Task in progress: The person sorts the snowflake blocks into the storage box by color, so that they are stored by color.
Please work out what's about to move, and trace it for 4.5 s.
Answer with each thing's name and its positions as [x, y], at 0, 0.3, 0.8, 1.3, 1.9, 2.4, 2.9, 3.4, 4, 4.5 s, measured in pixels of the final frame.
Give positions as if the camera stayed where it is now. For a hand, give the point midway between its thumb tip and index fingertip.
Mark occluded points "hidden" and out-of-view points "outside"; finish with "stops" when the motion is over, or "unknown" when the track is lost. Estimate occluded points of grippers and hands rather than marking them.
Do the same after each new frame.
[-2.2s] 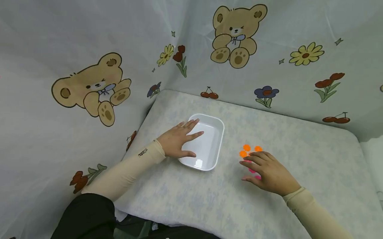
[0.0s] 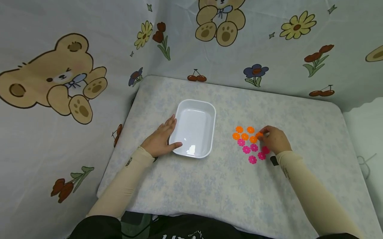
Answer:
orange snowflake block: [259, 135] [259, 134] [258, 134] [254, 133] [247, 132] [238, 131] [230, 130] [224, 129] [221, 125] [219, 122]
right hand: [263, 136] [262, 135] [262, 134] [257, 132] [249, 131] [241, 130] [232, 129] [226, 127] [222, 123] [220, 120]

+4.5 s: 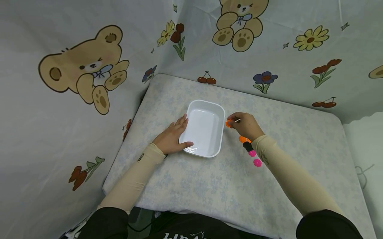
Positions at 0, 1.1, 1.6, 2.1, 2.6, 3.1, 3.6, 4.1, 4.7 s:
orange snowflake block: [229, 123] [197, 110] [194, 113] stops
right hand: [231, 122] [196, 109] [195, 111] [195, 113] [194, 111] [197, 111] [203, 111] [210, 110] [223, 112]

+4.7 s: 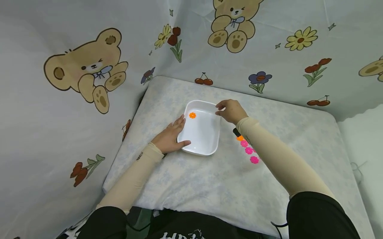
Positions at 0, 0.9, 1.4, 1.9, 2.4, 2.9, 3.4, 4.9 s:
orange snowflake block: [243, 130] [243, 130] [242, 130] [242, 130] [241, 129] [234, 127] [228, 127] [226, 122]
right hand: [219, 111] [246, 125] [245, 130] [246, 130] [245, 129] [236, 127] [229, 125] [229, 121]

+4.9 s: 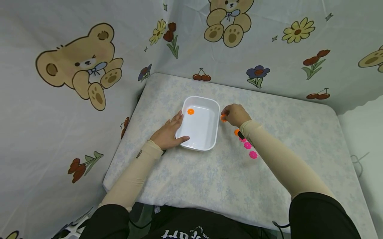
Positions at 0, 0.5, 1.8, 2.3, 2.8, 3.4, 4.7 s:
orange snowflake block: [224, 118] [223, 116] [203, 113] [189, 111] [185, 112] [185, 115] [187, 117]
right hand: [226, 117] [225, 115] [203, 114] [190, 111] [187, 112] stops

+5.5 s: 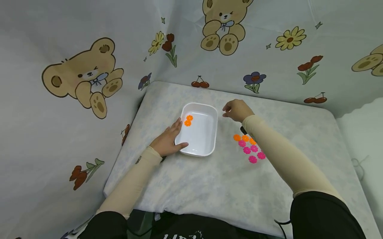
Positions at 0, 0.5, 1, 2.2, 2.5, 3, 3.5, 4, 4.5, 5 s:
orange snowflake block: [250, 132] [250, 132] [251, 133] [241, 122] [239, 119] [236, 116] [221, 113] [205, 116] [190, 121] [187, 128]
right hand: [226, 114] [255, 128] [254, 135] [243, 122] [240, 120] [237, 117] [221, 113] [206, 117] [190, 122] [189, 128]

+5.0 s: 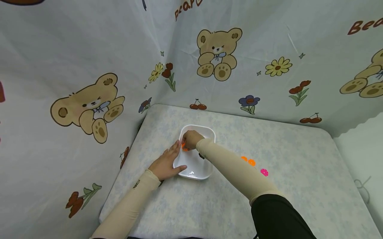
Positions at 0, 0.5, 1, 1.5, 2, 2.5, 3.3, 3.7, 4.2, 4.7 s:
right hand: [187, 147] [185, 152] [185, 151] [195, 145] [206, 142] [216, 141] [232, 146] [238, 153] [238, 161] [237, 160]

